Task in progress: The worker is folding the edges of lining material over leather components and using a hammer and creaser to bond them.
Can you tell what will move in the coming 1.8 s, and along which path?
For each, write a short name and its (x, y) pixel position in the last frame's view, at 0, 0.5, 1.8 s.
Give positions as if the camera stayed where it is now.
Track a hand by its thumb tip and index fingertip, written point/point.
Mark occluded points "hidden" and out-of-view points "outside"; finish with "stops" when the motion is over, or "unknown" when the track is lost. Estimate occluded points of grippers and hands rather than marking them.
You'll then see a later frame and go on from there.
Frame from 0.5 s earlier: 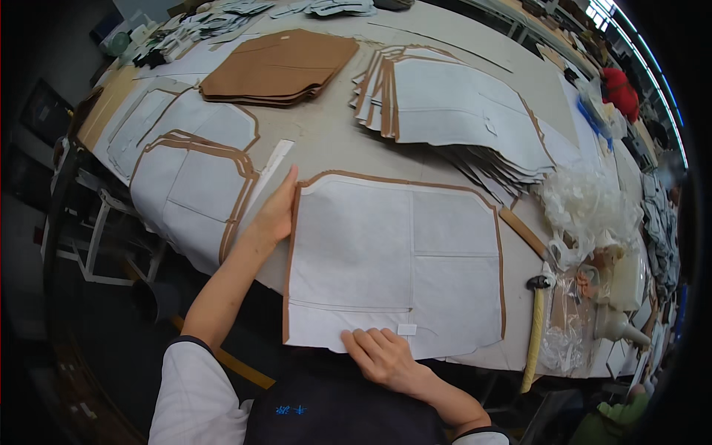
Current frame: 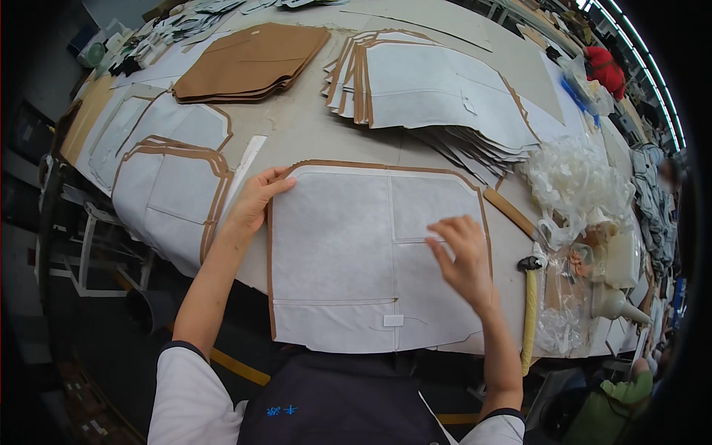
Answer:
white-lined leather panel: (378, 256) (381, 255) (387, 279)
left hand: (294, 180)/(296, 170) (298, 181)/(300, 167) (403, 207)/(408, 201)
right hand: (431, 243)/(432, 229) (458, 188)/(462, 179) (420, 216)/(420, 211)

